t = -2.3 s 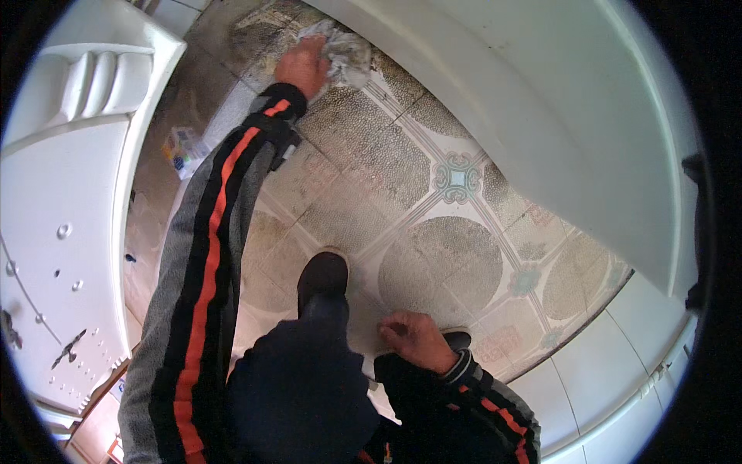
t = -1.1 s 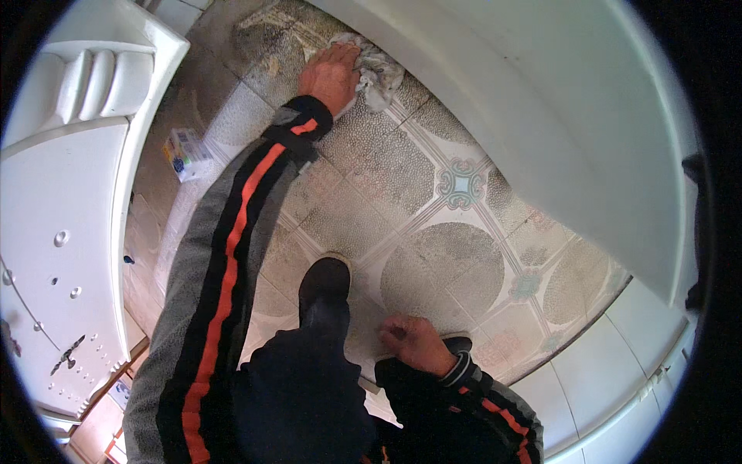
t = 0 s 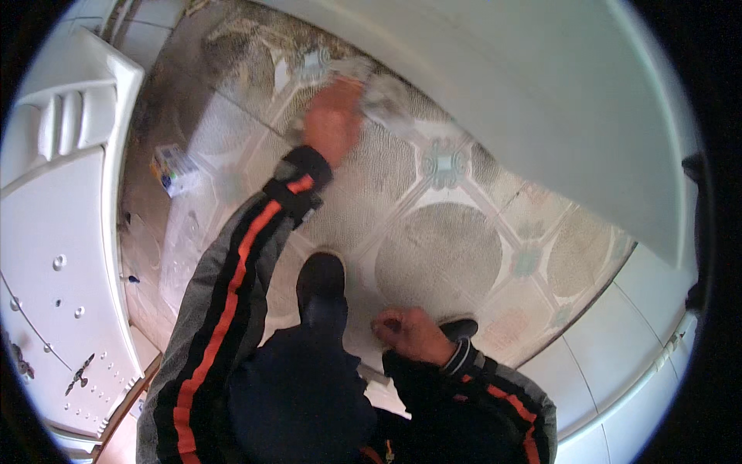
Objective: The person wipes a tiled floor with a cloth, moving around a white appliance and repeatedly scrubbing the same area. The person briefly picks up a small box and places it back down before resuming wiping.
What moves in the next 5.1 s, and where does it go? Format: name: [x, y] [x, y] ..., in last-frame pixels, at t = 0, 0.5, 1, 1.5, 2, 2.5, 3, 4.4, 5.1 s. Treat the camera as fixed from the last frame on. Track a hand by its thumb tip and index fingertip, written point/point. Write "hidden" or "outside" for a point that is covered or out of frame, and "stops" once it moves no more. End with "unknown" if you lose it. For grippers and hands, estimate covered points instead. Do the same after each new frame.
dirty gray cloth: [377, 96] [427, 140] [425, 140] [421, 163] [402, 206] [344, 189] [378, 212] [503, 270] [585, 241]
left hand: [358, 116]/[362, 87] [403, 146]/[418, 124] [399, 142]/[417, 127] [400, 160]/[424, 142] [378, 207]/[403, 195] [332, 181]/[349, 161] [350, 222]/[375, 201] [510, 246]/[516, 256] [427, 274]/[435, 269]
right hand: [378, 331]/[375, 324] [370, 333]/[370, 329] [373, 334]/[371, 329] [377, 338]/[375, 332] [374, 350]/[372, 344] [378, 346]/[379, 340] [372, 347]/[373, 341] [485, 295]/[539, 261] [599, 245]/[593, 236]

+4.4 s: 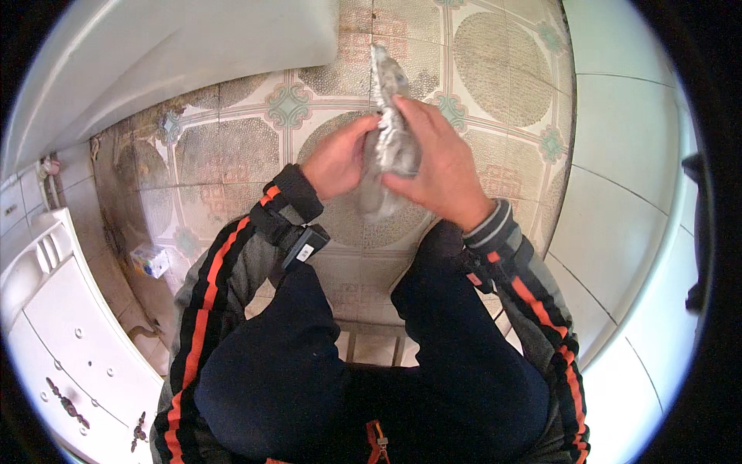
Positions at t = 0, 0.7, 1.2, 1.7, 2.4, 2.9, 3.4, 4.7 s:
dirty gray cloth: [387, 137] [472, 48] [407, 36] [413, 24] [380, 114] [403, 80] [391, 105] [539, 64]
left hand: [375, 113]/[402, 117] [338, 197]/[357, 189] [336, 205]/[349, 199] [333, 212]/[343, 206] [353, 214]/[363, 209] [351, 218]/[360, 214] [363, 245]/[369, 246] [290, 234]/[301, 228]
right hand: [390, 172]/[399, 97] [484, 36]/[477, 37] [406, 61]/[415, 38] [413, 45]/[419, 35] [397, 129]/[387, 111] [413, 103]/[416, 90] [405, 127]/[405, 110] [550, 91]/[559, 81]

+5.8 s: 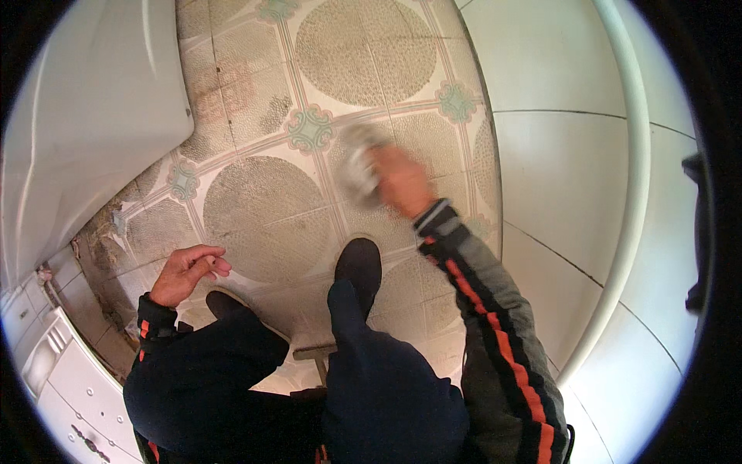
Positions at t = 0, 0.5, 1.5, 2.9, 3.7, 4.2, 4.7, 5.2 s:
dirty gray cloth: [357, 165] [375, 124] [411, 110] [267, 112] [264, 43] [244, 162] [225, 182] [233, 150]
left hand: [211, 259]/[224, 254] [228, 248]/[240, 243] [213, 279]/[225, 276] [221, 305]/[232, 296] [224, 292]/[236, 283] [227, 290]/[237, 282] [236, 296]/[246, 287] [232, 286]/[239, 273]
right hand: [382, 171]/[375, 154] [392, 135]/[394, 117] [418, 130]/[427, 120] [284, 112]/[291, 95] [276, 46]/[282, 33] [263, 174]/[254, 160] [247, 200]/[240, 183] [245, 159]/[243, 145]

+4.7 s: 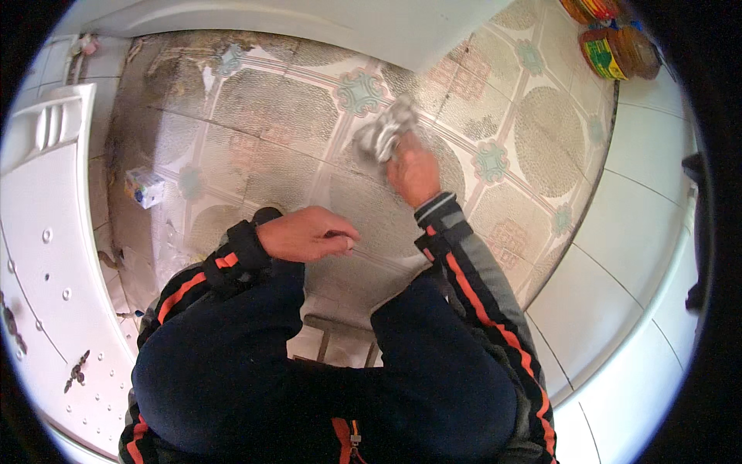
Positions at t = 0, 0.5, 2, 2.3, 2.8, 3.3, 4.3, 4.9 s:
dirty gray cloth: [385, 130] [417, 115] [376, 86] [358, 82] [363, 100] [358, 99] [369, 112] [365, 115]
left hand: [348, 245]/[355, 241] [349, 231]/[355, 222] [389, 121]/[399, 90] [377, 126]/[381, 100] [374, 91]/[376, 71] [370, 89]/[386, 71] [374, 79]/[373, 70] [376, 87]/[373, 84]
right hand: [391, 161]/[399, 143] [423, 132]/[430, 120] [345, 307]/[349, 293] [347, 308]/[339, 286] [350, 307]/[344, 284] [356, 306]/[358, 290] [357, 306]/[354, 286] [354, 302]/[350, 283]

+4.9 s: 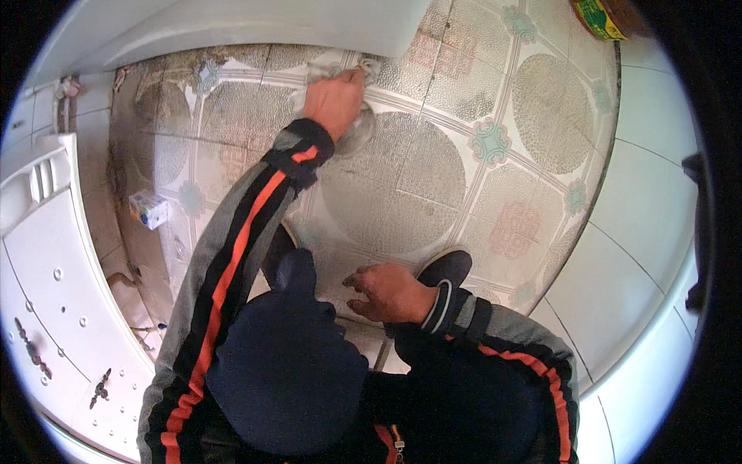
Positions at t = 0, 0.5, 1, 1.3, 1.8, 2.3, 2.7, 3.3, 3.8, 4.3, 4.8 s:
dirty gray cloth: [350, 109] [367, 101] [363, 101] [372, 122] [347, 127] [298, 98] [294, 92] [264, 97] [227, 84] [227, 79] [252, 105]
left hand: [356, 79]/[353, 76] [371, 71]/[362, 64] [357, 66]/[346, 58] [372, 90]/[364, 85] [346, 106]/[345, 103] [295, 70]/[291, 68] [290, 67]/[286, 65] [267, 67]/[267, 66] [245, 67]/[238, 67] [234, 68]/[228, 70] [265, 93]/[261, 89]
right hand: [357, 303]/[353, 283] [360, 303]/[356, 284] [363, 303]/[361, 287] [355, 312]/[350, 292] [355, 311]/[350, 293] [355, 306]/[352, 290] [351, 306]/[348, 291] [358, 299]/[355, 285] [363, 296]/[359, 282] [360, 288]/[355, 275] unknown

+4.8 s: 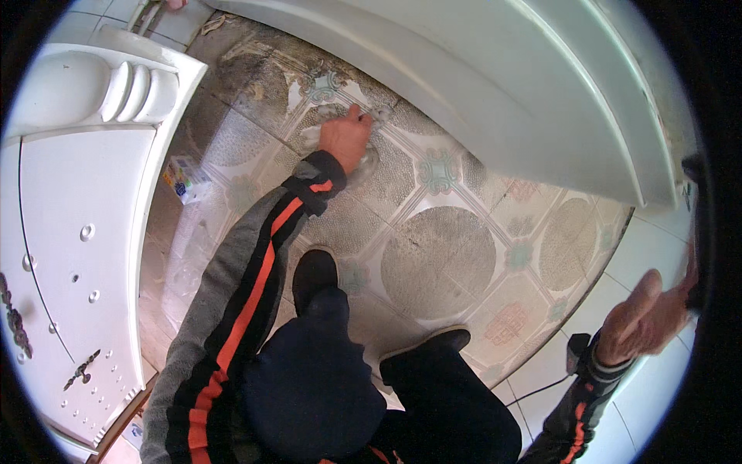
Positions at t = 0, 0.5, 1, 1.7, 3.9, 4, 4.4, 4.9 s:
dirty gray cloth: [359, 144] [351, 109] [346, 100] [344, 106] [304, 126] stops
small white and blue box: [185, 179] [185, 179] [185, 179] [185, 179] [204, 190] [220, 199] [402, 236] [464, 277]
left hand: [363, 132]/[361, 126] [346, 94]/[344, 86] [343, 95]/[339, 94] [337, 81]/[334, 81] [211, 196]/[177, 179] [227, 213]/[199, 190] [395, 257]/[414, 217] [449, 291]/[487, 258]
right hand: [658, 275]/[694, 238] [619, 192]/[657, 154] [618, 185]/[650, 152] [635, 201]/[660, 179] unknown

